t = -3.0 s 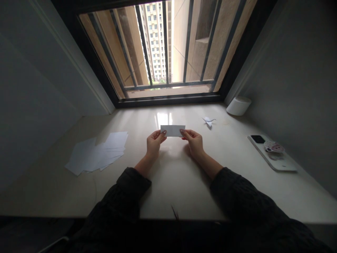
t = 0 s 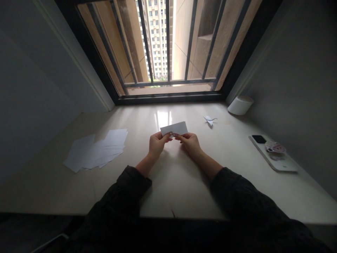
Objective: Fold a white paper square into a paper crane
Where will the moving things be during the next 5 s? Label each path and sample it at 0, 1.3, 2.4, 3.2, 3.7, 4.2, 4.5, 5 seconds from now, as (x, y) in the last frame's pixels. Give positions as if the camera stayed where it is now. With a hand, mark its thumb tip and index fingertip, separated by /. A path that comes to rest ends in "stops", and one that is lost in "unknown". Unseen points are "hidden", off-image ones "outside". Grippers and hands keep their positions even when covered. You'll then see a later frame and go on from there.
left hand: (172, 133)/(172, 133) (169, 132)/(169, 131) (173, 135)/(171, 135) (171, 132)/(173, 136) (168, 131)/(177, 136) (170, 132)/(175, 137) (172, 134)/(176, 138) (173, 137)/(169, 125)
right hand: (175, 135)/(176, 138) (181, 131)/(175, 138) (177, 133)/(176, 136) (178, 132)/(176, 135) (181, 131)/(178, 135) (180, 132)/(188, 118) (177, 134)/(179, 125) (181, 131)/(181, 133)

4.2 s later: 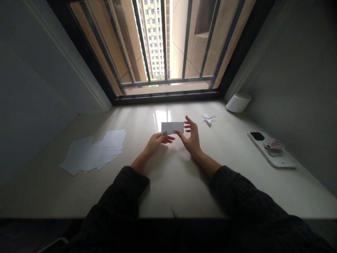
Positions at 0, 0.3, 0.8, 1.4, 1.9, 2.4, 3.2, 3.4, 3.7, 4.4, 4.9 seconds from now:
white origami paper square: (173, 128) (173, 129) (176, 132) (176, 135) (175, 133) (171, 129) stops
left hand: (168, 132)/(173, 136) (170, 133)/(174, 137) (171, 136)/(167, 125) (172, 139)/(171, 128) (165, 130)/(164, 134) (158, 126)/(159, 132) (168, 131)/(168, 133) (167, 131)/(167, 132) (170, 133)/(170, 134) (165, 131)/(165, 131) (166, 132)/(167, 132)
right hand: (178, 131)/(186, 117) (175, 134)/(177, 124) (179, 130)/(179, 132) (177, 131)/(176, 136) (184, 126)/(183, 131) (180, 129)/(179, 131) (182, 127)/(180, 131) (179, 129)/(178, 131) (178, 130)/(177, 135) (183, 126)/(179, 133) (177, 133)/(176, 135)

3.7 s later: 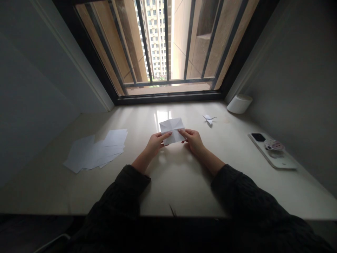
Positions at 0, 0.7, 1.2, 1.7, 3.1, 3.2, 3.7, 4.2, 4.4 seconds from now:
left hand: (171, 133)/(171, 133) (167, 130)/(166, 131) (168, 132)/(168, 132) (169, 133)/(168, 129) (169, 130)/(162, 123) (170, 131)/(162, 123) (171, 131)/(163, 124) (170, 131)/(165, 125) (169, 131)/(167, 124)

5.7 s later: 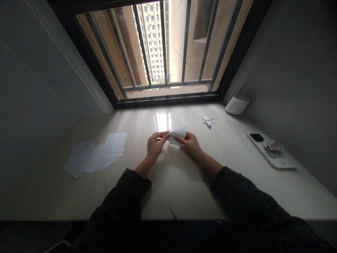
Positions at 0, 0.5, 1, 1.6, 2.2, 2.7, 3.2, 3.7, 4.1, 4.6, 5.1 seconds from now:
left hand: (170, 136)/(169, 131) (174, 140)/(174, 136) (175, 139)/(174, 137) (171, 136)/(170, 134) (169, 135)/(169, 134) (172, 136)/(172, 133) (172, 136)/(174, 134) (172, 136)/(173, 134) (167, 132)/(167, 130) stops
right hand: (175, 138)/(174, 134) (174, 138)/(175, 134) (174, 138)/(174, 135) (174, 139)/(175, 139) (174, 138)/(182, 127) (172, 142)/(172, 132) (172, 143)/(171, 134) (173, 140)/(171, 136) (176, 136)/(175, 136) (177, 136)/(176, 130) (177, 136)/(175, 130)

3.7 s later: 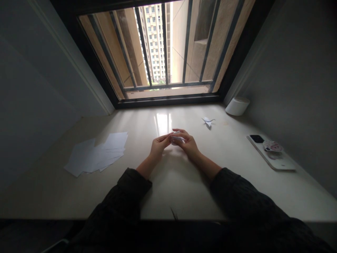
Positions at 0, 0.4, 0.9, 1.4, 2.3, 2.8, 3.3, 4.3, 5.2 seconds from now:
white origami paper square: (175, 138) (172, 135) (173, 137) (173, 137) (176, 137) (175, 137) (173, 136) (172, 131) (173, 131)
right hand: (173, 140)/(171, 136) (176, 136)/(175, 136) (177, 136)/(176, 130) (177, 136)/(175, 130) (174, 138)/(173, 139) (174, 138)/(174, 141) (178, 135)/(176, 136) (174, 137)/(176, 138) (178, 135)/(177, 138)

